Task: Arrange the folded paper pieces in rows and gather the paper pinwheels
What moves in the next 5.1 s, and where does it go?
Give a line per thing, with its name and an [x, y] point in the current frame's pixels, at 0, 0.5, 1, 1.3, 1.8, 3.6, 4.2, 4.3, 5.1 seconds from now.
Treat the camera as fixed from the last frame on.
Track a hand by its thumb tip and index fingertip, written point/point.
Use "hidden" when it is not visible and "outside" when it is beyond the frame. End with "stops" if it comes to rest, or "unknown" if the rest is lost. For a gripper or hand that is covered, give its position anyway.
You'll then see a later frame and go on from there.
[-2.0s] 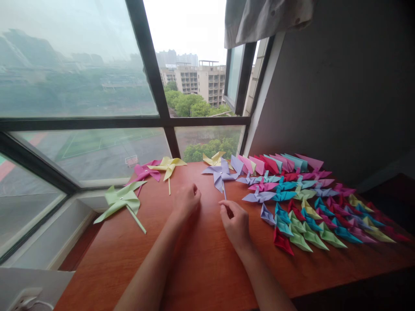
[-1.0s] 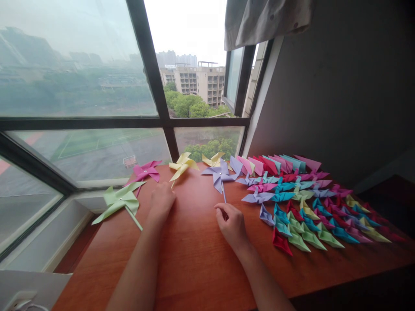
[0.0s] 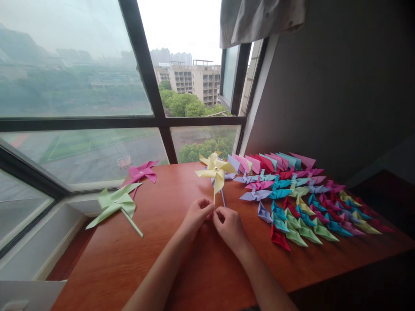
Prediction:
yellow paper pinwheel: [215, 172] [216, 183] [220, 187] [220, 189] stops
light green paper pinwheel: [117, 204] [117, 204] [117, 204] [117, 204] [117, 204] [114, 215] [140, 201] [160, 199] [215, 197]
left hand: [218, 206]/[214, 208] [223, 214]/[219, 212] [226, 218]/[223, 214] [225, 219]/[224, 216] [225, 218]/[224, 217] [119, 249]/[113, 253] [153, 246]/[148, 250] [171, 246]/[166, 251] [222, 243]/[220, 248]
right hand: [215, 213]/[212, 220] [224, 224]/[223, 234] [227, 228]/[226, 239] [231, 230]/[231, 241] [238, 229]/[239, 236] [239, 228]/[234, 226] stops

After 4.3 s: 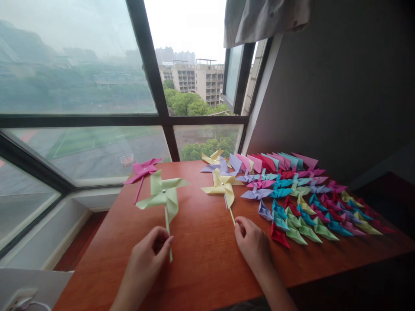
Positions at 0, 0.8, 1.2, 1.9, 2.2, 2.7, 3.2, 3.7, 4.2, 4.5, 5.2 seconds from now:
light green paper pinwheel: [164, 194] [218, 193] [217, 163] [220, 165] stops
magenta paper pinwheel: [145, 170] [145, 170] [145, 170] [145, 170] [145, 170] [144, 170] [162, 172] [171, 172] [166, 168] [172, 165] [223, 176]
left hand: [174, 239]/[169, 244] [223, 238]/[221, 243] [223, 190]/[220, 193] [220, 187]/[217, 189] [172, 188]/[169, 189] [141, 193]/[139, 191] [147, 199]/[146, 200] [150, 202]/[149, 203] [160, 201]/[159, 202] [179, 200]/[175, 201] [231, 207]/[226, 205]

